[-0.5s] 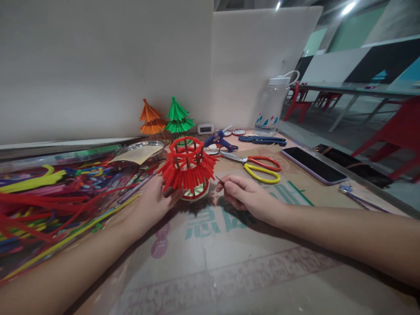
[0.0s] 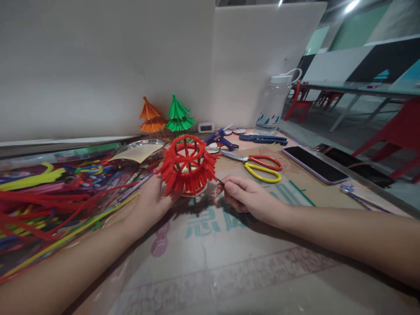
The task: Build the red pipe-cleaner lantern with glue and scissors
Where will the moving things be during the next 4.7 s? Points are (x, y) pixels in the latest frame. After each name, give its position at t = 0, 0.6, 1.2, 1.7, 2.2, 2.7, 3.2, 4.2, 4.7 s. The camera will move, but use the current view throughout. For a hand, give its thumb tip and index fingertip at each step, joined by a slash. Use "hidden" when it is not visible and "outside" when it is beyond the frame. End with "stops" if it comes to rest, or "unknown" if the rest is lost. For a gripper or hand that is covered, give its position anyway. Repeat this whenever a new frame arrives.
red pipe-cleaner lantern: (188, 166) (187, 165) (188, 166) (188, 167) (189, 167) (179, 160) (173, 158) (183, 163) (178, 161)
small metal snips: (220, 183) (220, 182) (220, 185) (219, 186) (220, 185) (222, 179) (237, 164) stops
left hand: (183, 186)/(181, 171) (184, 184)/(182, 171) (183, 187)/(182, 172) (184, 186)/(183, 173) (184, 187)/(183, 172) (180, 179)/(174, 171) (177, 174)/(171, 167) (174, 184)/(175, 165) (180, 176)/(177, 168)
right hand: (221, 183)/(220, 196) (221, 181)/(218, 196) (220, 185)/(218, 199) (220, 187)/(218, 201) (219, 185)/(218, 200) (222, 174)/(221, 192) (222, 211)/(209, 199) (203, 174)/(209, 168) (219, 154)/(225, 165)

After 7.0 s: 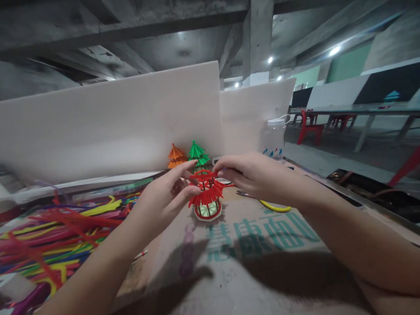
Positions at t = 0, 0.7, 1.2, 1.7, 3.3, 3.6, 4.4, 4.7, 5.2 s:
red pipe-cleaner lantern: (207, 194) (207, 194) (207, 194) (207, 194) (207, 194) (207, 194) (206, 191) (206, 193) (219, 206)
long red pipe cleaner: (205, 176) (203, 157) (198, 165) (205, 273) (209, 165) (211, 159) (233, 137) (221, 157) (229, 168)
long red pipe cleaner: hidden hidden hidden hidden (174, 218) (163, 213) stops
left hand: (197, 185)/(200, 170) (166, 166)/(171, 168) (147, 174)/(145, 185) (106, 224)/(117, 218) (176, 232)/(176, 226) (177, 166)/(179, 170) (198, 185)/(190, 165) (205, 189)/(206, 174) (211, 208)/(217, 187)
right hand: (220, 172)/(217, 179) (238, 150)/(232, 157) (244, 156)/(246, 160) (230, 225)/(233, 229) (218, 165)/(218, 174) (219, 159)/(218, 163) (239, 141)/(237, 145) (229, 157)/(226, 159) (240, 167)/(234, 169)

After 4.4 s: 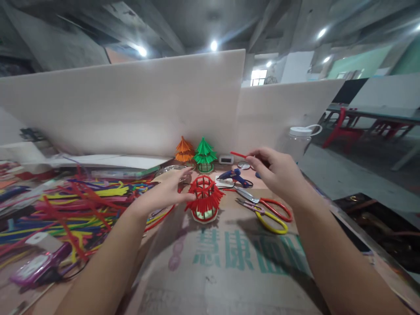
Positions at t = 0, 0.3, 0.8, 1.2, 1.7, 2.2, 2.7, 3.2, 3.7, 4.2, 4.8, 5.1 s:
red pipe-cleaner lantern: (204, 198) (204, 200) (213, 216) (205, 224) (194, 225) (202, 212) (207, 222) (210, 222) (210, 224) (212, 228) stops
long red pipe cleaner: (240, 156) (223, 174) (229, 188) (231, 187) (249, 222) (249, 222) (229, 204) (214, 200) (213, 199) (214, 200) (214, 201) (221, 202)
left hand: (196, 195)/(193, 169) (202, 200)/(207, 181) (204, 221)/(213, 202) (200, 217)/(209, 197) (182, 202)/(199, 193) (197, 201)/(204, 189) (200, 218)/(207, 190) (204, 216)/(209, 191) (204, 203)/(202, 211) (205, 204)/(201, 217) stops
right hand: (247, 161)/(244, 162) (232, 176)/(228, 177) (240, 192)/(235, 191) (241, 190)/(238, 189) (236, 192)/(235, 190) (260, 196)/(257, 197) (234, 207)/(234, 209) (227, 202)/(218, 201) (221, 206)/(211, 202) (223, 205)/(215, 206) (223, 208)/(214, 209) (228, 204)/(220, 205)

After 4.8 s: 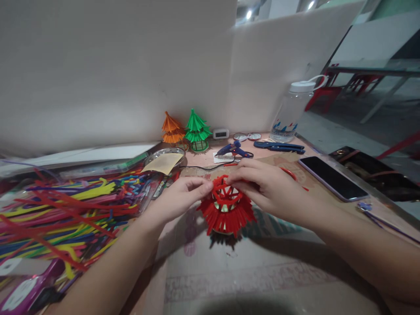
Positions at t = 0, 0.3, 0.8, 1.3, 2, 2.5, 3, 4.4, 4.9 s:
scissors with red and yellow handles: (278, 182) (278, 182) (278, 182) (278, 182) (278, 182) (278, 182) (278, 182) hidden (280, 170)
long red pipe cleaner: (228, 179) (237, 178) (240, 183) (240, 183) (239, 180) (399, 209) (281, 181) (322, 198) (346, 156)
left hand: (217, 185)/(214, 197) (217, 185)/(212, 198) (217, 186)/(212, 197) (216, 185)/(213, 196) (212, 181)/(209, 194) (243, 186)/(247, 171) (278, 213)/(254, 192) (223, 169)/(219, 171) (217, 125)/(211, 139)
right hand: (238, 184)/(227, 187) (243, 178)/(233, 181) (248, 181)/(242, 185) (245, 183)/(244, 187) (248, 178)/(247, 181) (249, 176)/(247, 178) (282, 170)/(276, 169) unknown

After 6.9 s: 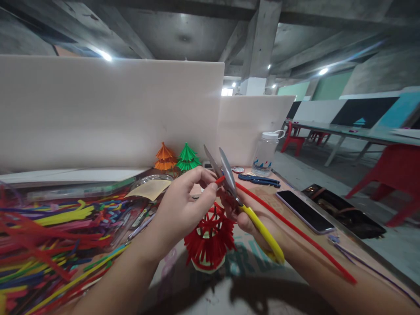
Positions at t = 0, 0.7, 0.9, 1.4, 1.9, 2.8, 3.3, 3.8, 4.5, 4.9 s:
red pipe-cleaner lantern: (209, 237) (209, 237) (209, 237) (209, 237) (210, 235) (203, 218) stops
scissors with red and yellow handles: (242, 207) (242, 195) (240, 210) (231, 215) stops
blue hot glue gun: (219, 180) (219, 180) (219, 180) (219, 180) (219, 180) (246, 163) (247, 189) (248, 190) (245, 202) (243, 200)
long red pipe cleaner: (289, 224) (265, 228) stops
left hand: (214, 183)/(215, 192) (175, 158)/(175, 152) (161, 165)/(166, 165) (191, 200)/(191, 200) (196, 245)/(199, 208) (191, 218)/(193, 194) stops
right hand: (236, 220)/(219, 183) (226, 200)/(226, 197) (229, 208)/(227, 203) (233, 197)/(231, 191) (230, 189)/(229, 177) (236, 173)/(233, 175) (247, 203)/(245, 208) (240, 206)/(248, 207) (239, 222)/(246, 215) (236, 220)/(245, 215)

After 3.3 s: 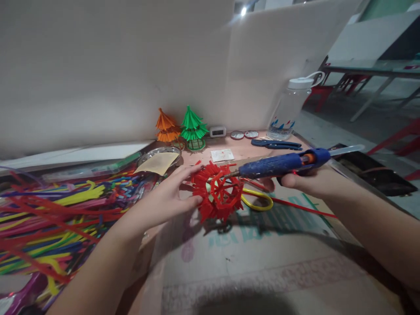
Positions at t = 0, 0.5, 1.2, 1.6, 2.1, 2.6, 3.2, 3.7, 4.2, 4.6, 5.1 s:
blue hot glue gun: (282, 164) (283, 167) (273, 180) (273, 179) (274, 178) (274, 178) (275, 167) (275, 164) (275, 162) stops
right hand: (278, 181)/(269, 183) (267, 185)/(274, 183) (263, 201)/(269, 190) (262, 201)/(269, 191) (260, 199)/(271, 189) (259, 198)/(272, 190) (267, 187)/(263, 185) unknown

